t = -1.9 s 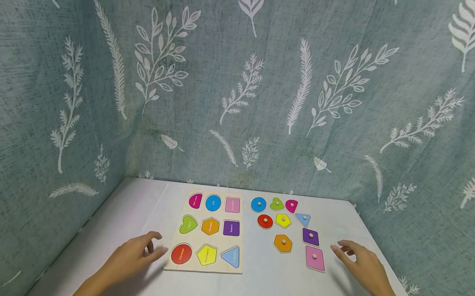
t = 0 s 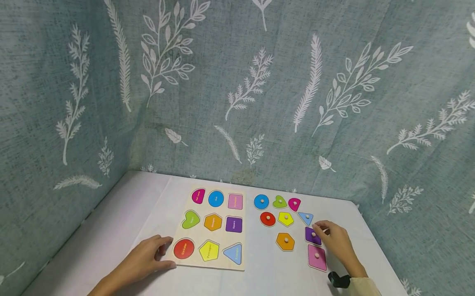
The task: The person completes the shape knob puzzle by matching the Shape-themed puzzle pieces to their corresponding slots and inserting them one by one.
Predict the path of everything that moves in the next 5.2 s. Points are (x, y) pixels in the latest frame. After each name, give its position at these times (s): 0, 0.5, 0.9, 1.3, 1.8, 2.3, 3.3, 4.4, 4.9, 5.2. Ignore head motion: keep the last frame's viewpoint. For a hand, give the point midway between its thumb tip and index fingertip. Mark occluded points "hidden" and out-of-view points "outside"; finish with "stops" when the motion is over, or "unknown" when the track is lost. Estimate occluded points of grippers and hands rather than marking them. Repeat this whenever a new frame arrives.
magenta semicircle puzzle piece: (294, 204) (294, 204) (294, 204) (294, 204) (294, 204) (294, 204) (296, 204) (279, 199) (264, 198) (255, 197)
right hand: (307, 225) (303, 213) (300, 208) (298, 208) (295, 209) (291, 206) (291, 204) (274, 200) (259, 198) (249, 198)

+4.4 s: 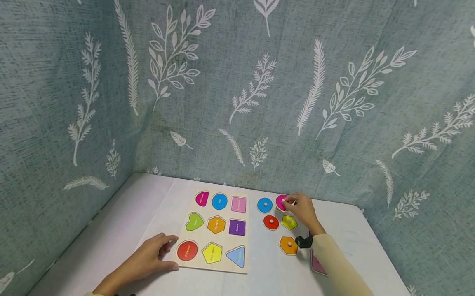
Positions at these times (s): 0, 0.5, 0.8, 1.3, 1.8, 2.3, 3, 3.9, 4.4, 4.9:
magenta semicircle puzzle piece: (283, 202) (267, 200) (258, 200) (243, 201) (229, 202) (212, 203) (201, 202) (201, 199) stops
right hand: (277, 203) (262, 201) (252, 200) (237, 200) (224, 201) (208, 202) (196, 203) (197, 199) (197, 199) (205, 198)

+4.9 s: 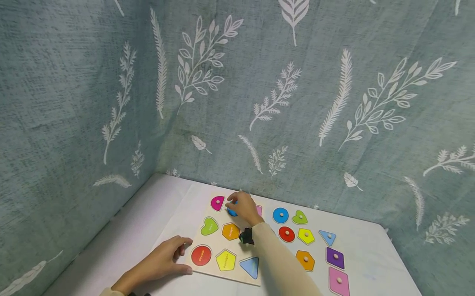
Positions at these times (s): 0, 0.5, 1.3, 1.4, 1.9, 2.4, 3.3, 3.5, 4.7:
blue oval puzzle piece: (281, 215) (281, 215) (281, 215) (281, 215) (280, 215) (280, 215) (281, 213) (280, 212) (265, 207)
right hand: (221, 202) (245, 202) (271, 208) (273, 210) (273, 215) (275, 214) (275, 212) (274, 210) (260, 207)

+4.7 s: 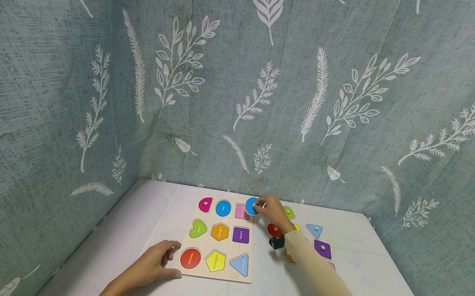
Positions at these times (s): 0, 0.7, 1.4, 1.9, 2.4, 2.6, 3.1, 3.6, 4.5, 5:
blue oval puzzle piece: (252, 206) (235, 207) (226, 206) stops
right hand: (247, 206) (231, 207) (222, 205) (218, 207) (218, 207) (218, 207) (220, 207) (241, 206) (285, 228) (304, 250)

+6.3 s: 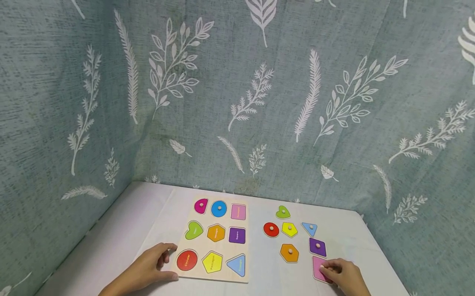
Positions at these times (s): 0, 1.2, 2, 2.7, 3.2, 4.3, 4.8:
pink rectangle puzzle piece: (321, 269) (314, 259) (303, 249) (291, 242) (283, 236) (267, 220) (258, 215)
right hand: (313, 265) (306, 256) (295, 247) (285, 241) (277, 235) (260, 220) (252, 215)

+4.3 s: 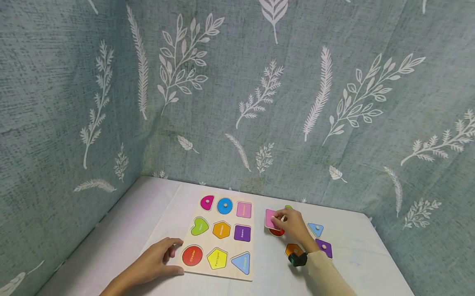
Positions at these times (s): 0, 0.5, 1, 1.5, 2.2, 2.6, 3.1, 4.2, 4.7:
pink rectangle puzzle piece: (273, 220) (264, 214) (254, 211) (247, 210) stops
right hand: (266, 219) (257, 214) (248, 211) (241, 209) (237, 209) (237, 209) (244, 208) (281, 211) (283, 212)

